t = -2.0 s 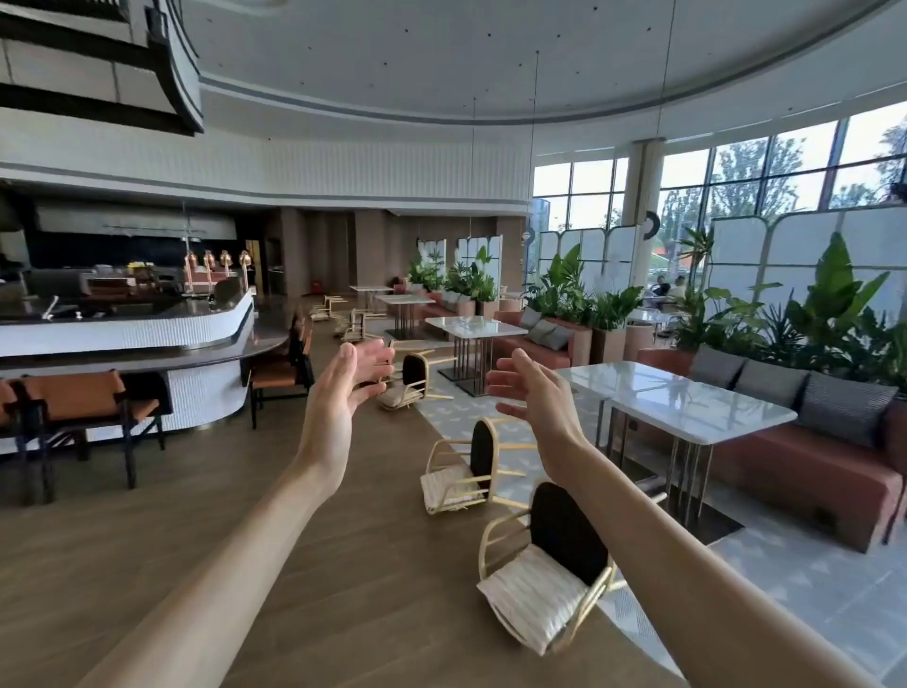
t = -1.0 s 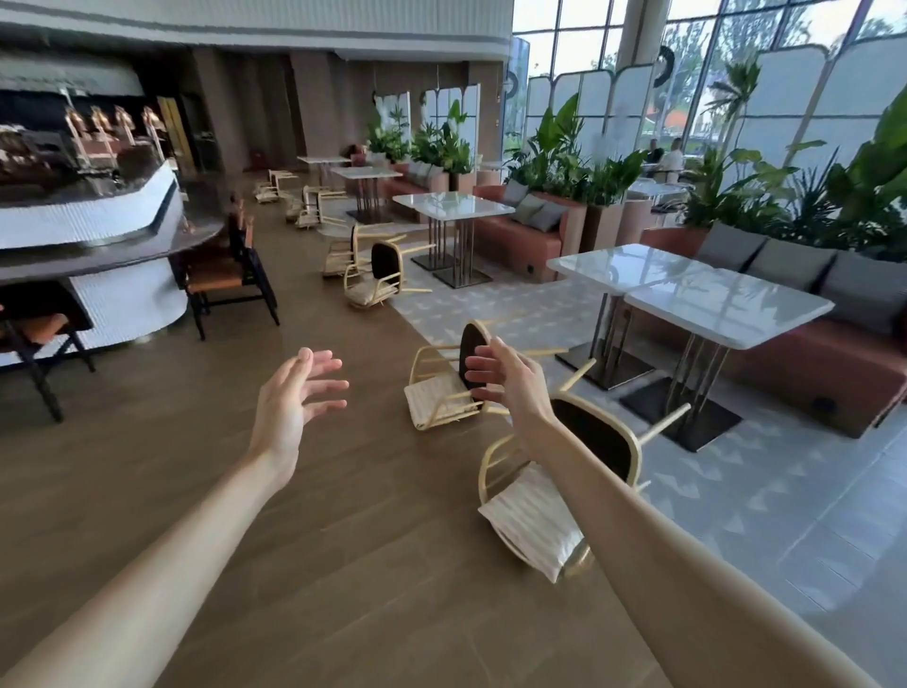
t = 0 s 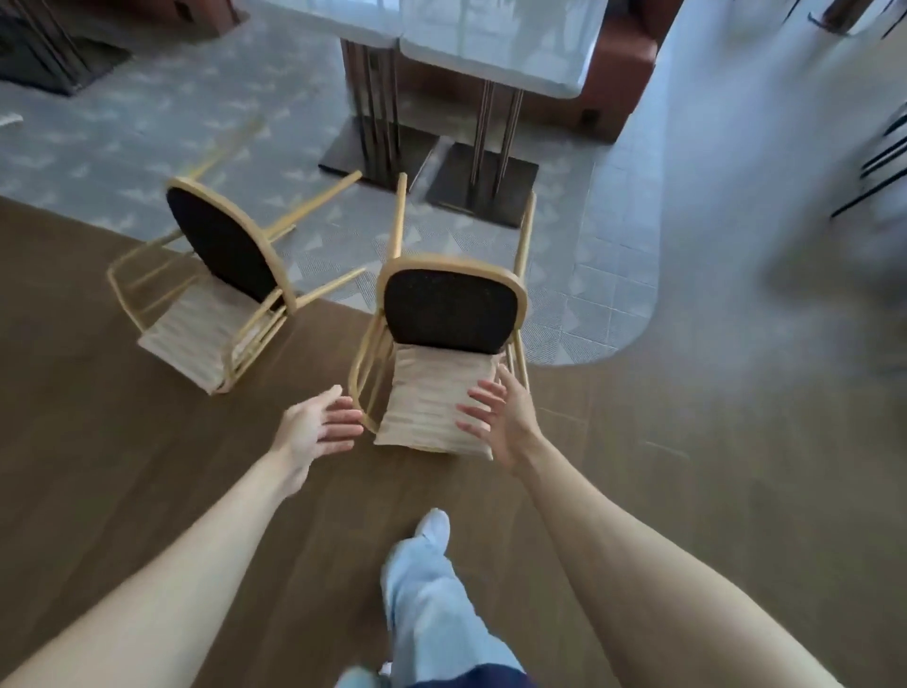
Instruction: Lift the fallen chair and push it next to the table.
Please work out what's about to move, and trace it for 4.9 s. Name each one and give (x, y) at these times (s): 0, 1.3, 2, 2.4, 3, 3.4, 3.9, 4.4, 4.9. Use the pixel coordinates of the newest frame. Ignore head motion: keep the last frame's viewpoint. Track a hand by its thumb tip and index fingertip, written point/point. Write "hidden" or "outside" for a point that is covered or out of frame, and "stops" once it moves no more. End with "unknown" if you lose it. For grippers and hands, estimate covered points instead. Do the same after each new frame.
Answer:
wooden armchair with striped cushion: (445, 348) (449, 392) (442, 348) (445, 309) (448, 270) (458, 252) (464, 240) (474, 232) (482, 245)
left hand: (338, 389)/(354, 406) (394, 426)/(401, 431) (379, 394)/(379, 405) (370, 356)/(365, 376) (365, 265)/(355, 289) (394, 216)/(384, 238) (413, 185)/(404, 205) (375, 181)/(373, 189) (53, 166)/(65, 174)
right hand: (495, 367)/(472, 384) (460, 437)/(454, 440) (449, 414)/(450, 426) (446, 374)/(451, 402) (444, 292)/(449, 322) (465, 243)/(471, 267) (482, 206)/(489, 227) (452, 190)/(450, 220) (152, 174)/(149, 187)

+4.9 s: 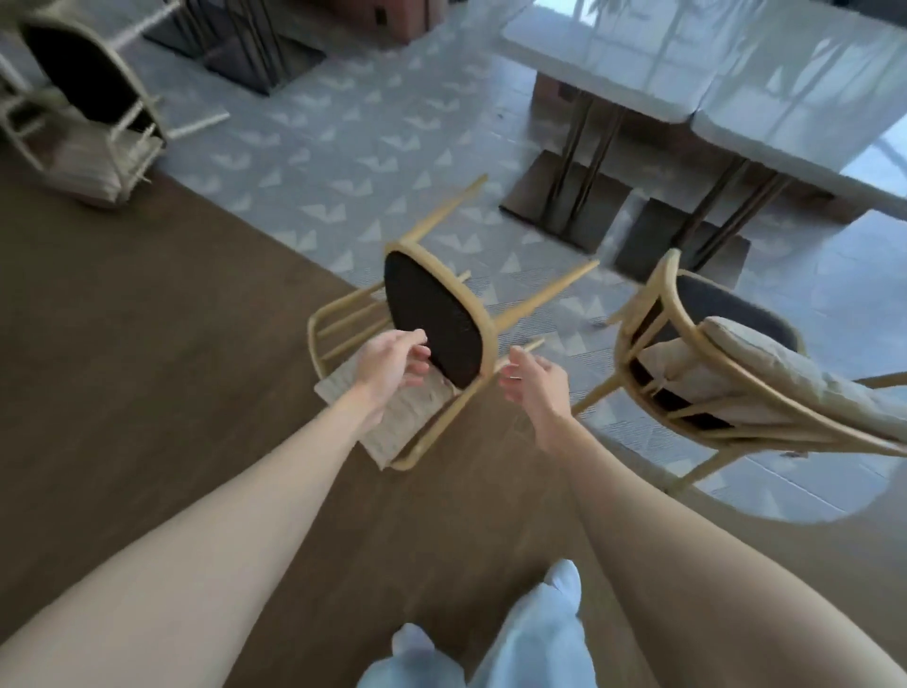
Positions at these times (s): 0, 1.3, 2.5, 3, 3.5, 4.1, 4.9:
wooden armchair with striped cushion: (422, 340) (422, 340) (402, 390) (396, 380) (384, 339) (405, 273) (462, 217)
left hand: (419, 338)/(426, 348) (263, 309)/(264, 335) (340, 395)/(347, 404) (329, 394)/(334, 398) (294, 369)/(293, 383) (332, 274)/(317, 291) (424, 194)/(409, 204)
right hand: (512, 351)/(502, 364) (304, 352)/(307, 362) (378, 442)/(377, 440) (373, 443)/(369, 442) (346, 428)/(335, 441) (405, 334)/(391, 361) (498, 248)/(495, 280)

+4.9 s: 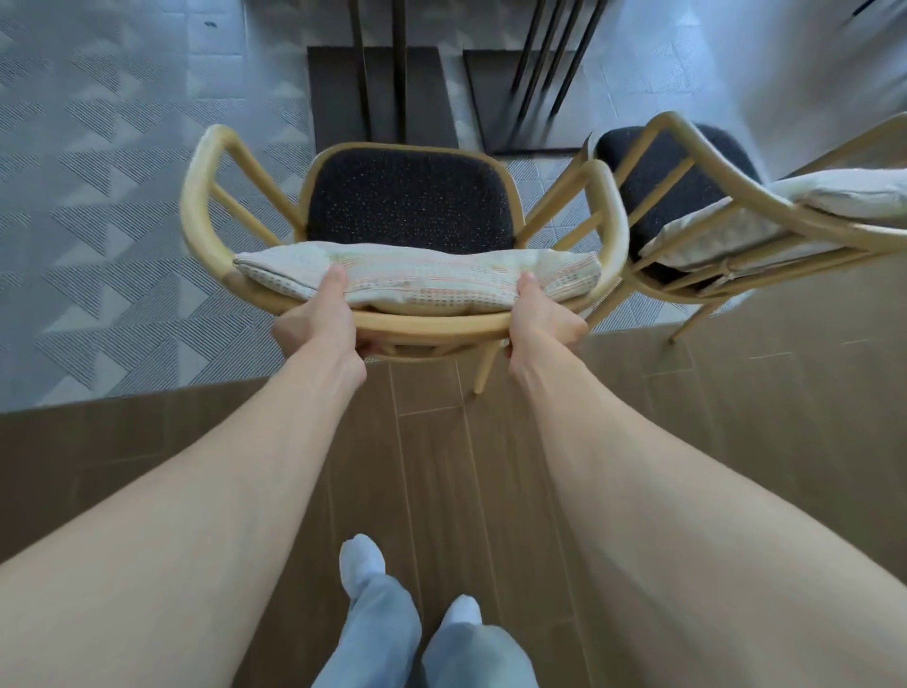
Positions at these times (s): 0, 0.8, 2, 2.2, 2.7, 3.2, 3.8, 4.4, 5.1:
wooden armchair with striped cushion: (411, 248) (431, 214) hidden hidden hidden hidden hidden hidden hidden
left hand: (344, 262)/(329, 295) (183, 219)/(212, 244) unknown
right hand: (523, 269)/(536, 313) (419, 227)/(409, 281) unknown

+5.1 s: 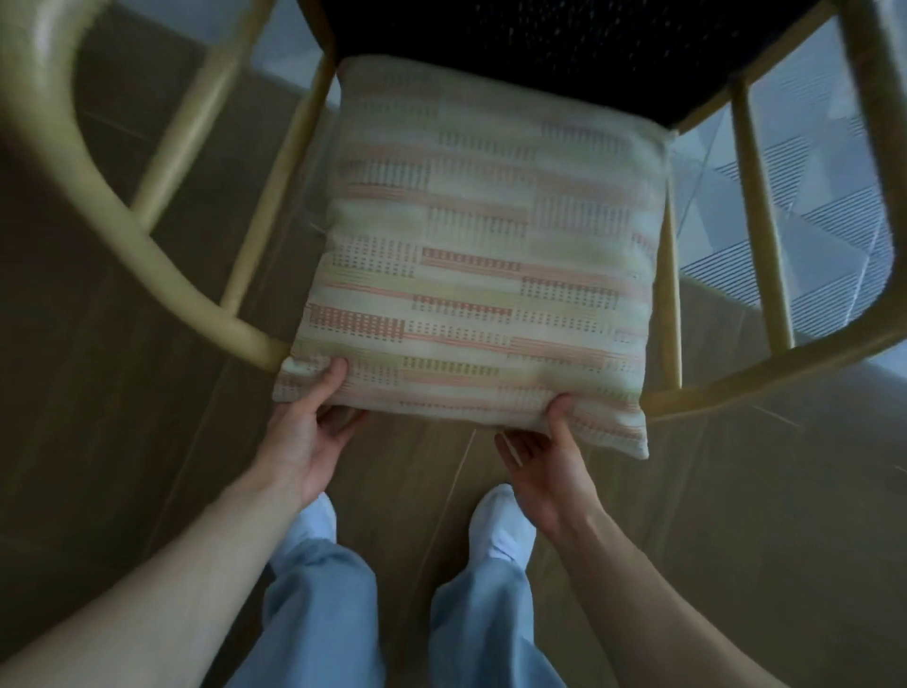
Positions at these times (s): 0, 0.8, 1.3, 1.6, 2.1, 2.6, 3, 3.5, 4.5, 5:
wooden armchair with striped cushion: (489, 184) outside outside outside outside outside stops

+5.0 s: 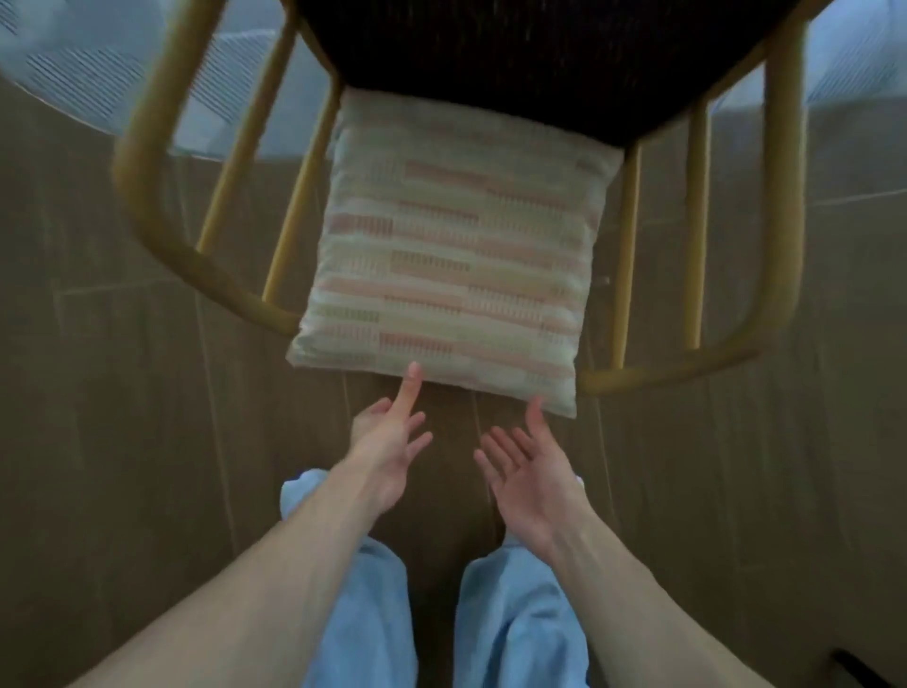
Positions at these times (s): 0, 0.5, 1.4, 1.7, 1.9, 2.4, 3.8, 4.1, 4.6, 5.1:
wooden armchair with striped cushion: (468, 177) (453, 236) (465, 89) hidden hidden hidden hidden hidden hidden hidden
left hand: (424, 366)/(396, 396) (380, 326)/(387, 342) (336, 345)/(350, 340) (241, 310)/(300, 365) unknown
right hand: (531, 396)/(512, 420) (511, 353)/(494, 362) (557, 362)/(544, 376) (825, 390)/(688, 465) unknown

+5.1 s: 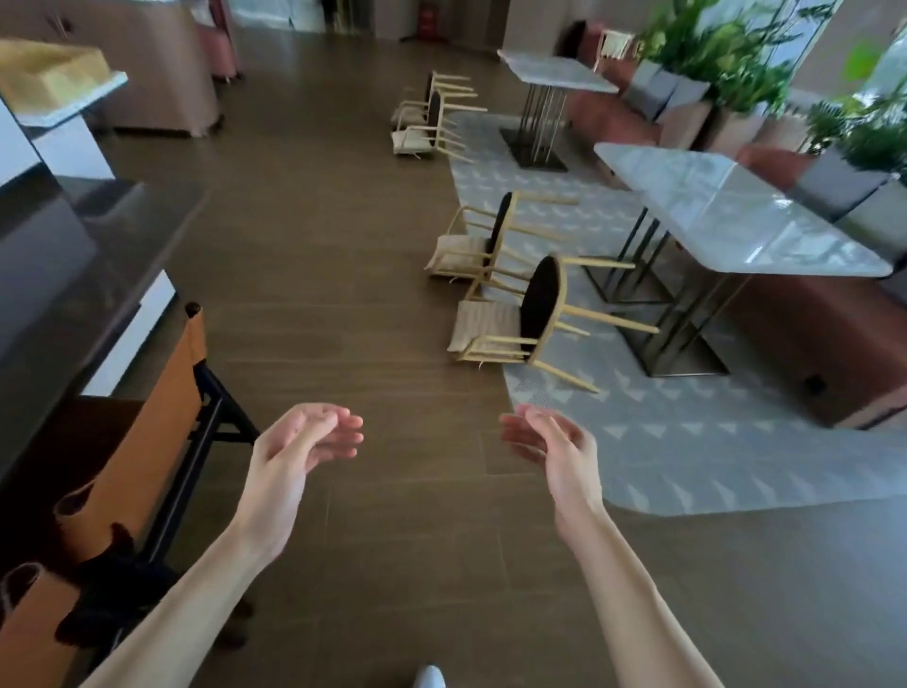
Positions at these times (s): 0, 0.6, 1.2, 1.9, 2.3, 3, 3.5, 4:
wooden armchair with striped cushion: (517, 318) (517, 318) (517, 318) (517, 318) (517, 318) (502, 347) (509, 313) (546, 271)
left hand: (324, 416)/(349, 418) (360, 213)/(372, 218) (414, 172)/(421, 174) (485, 233)/(479, 245) (476, 287)/(468, 296) (467, 312)/(465, 320) (469, 275)/(464, 282) (500, 231)/(488, 234)
right hand: (528, 415)/(512, 411) (424, 208)/(417, 208) (464, 194)/(458, 190) (492, 244)/(490, 242) (475, 302)/(470, 306) (464, 338)/(461, 350) (469, 305)/(460, 315) (507, 261)/(496, 276)

